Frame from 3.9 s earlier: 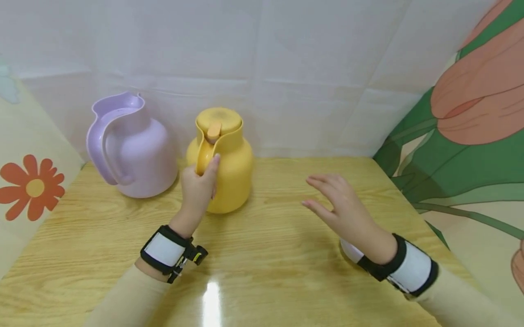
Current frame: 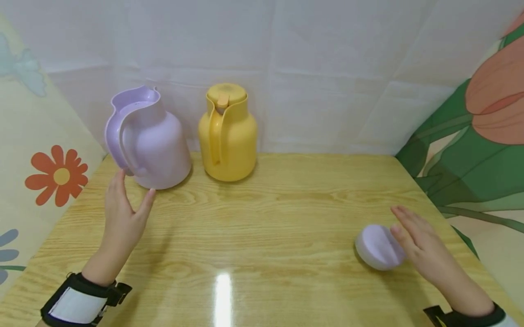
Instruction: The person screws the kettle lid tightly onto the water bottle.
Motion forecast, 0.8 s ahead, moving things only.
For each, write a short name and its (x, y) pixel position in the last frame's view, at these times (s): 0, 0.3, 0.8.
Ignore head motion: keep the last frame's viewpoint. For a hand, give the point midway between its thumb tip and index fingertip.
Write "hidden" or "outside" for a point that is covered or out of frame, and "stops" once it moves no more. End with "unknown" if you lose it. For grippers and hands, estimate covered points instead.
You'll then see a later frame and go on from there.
left hand: (148, 179) (134, 173) (127, 164)

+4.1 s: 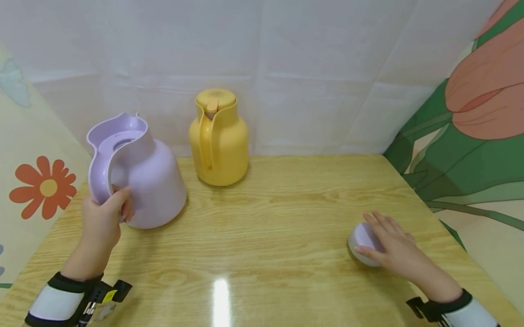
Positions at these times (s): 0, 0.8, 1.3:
left hand: (136, 192) (136, 201) (138, 210)

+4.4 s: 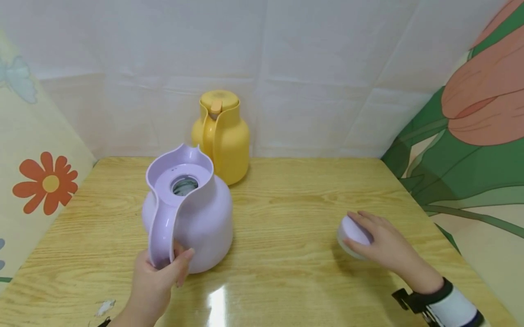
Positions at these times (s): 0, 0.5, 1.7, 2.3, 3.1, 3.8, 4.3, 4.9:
purple kettle: (187, 213) (194, 212) (212, 212) (219, 214) (225, 215) (229, 216) (232, 216) (237, 216)
purple kettle lid: (355, 236) (350, 234) (333, 227) (325, 221) (312, 213) (302, 205) (301, 198) (301, 188)
left hand: (197, 261) (208, 261) (230, 263) (238, 263) (247, 266) (257, 264) (261, 266) (268, 268)
right hand: (357, 228) (351, 225) (333, 218) (326, 213) (313, 204) (304, 196) (302, 189) (305, 179)

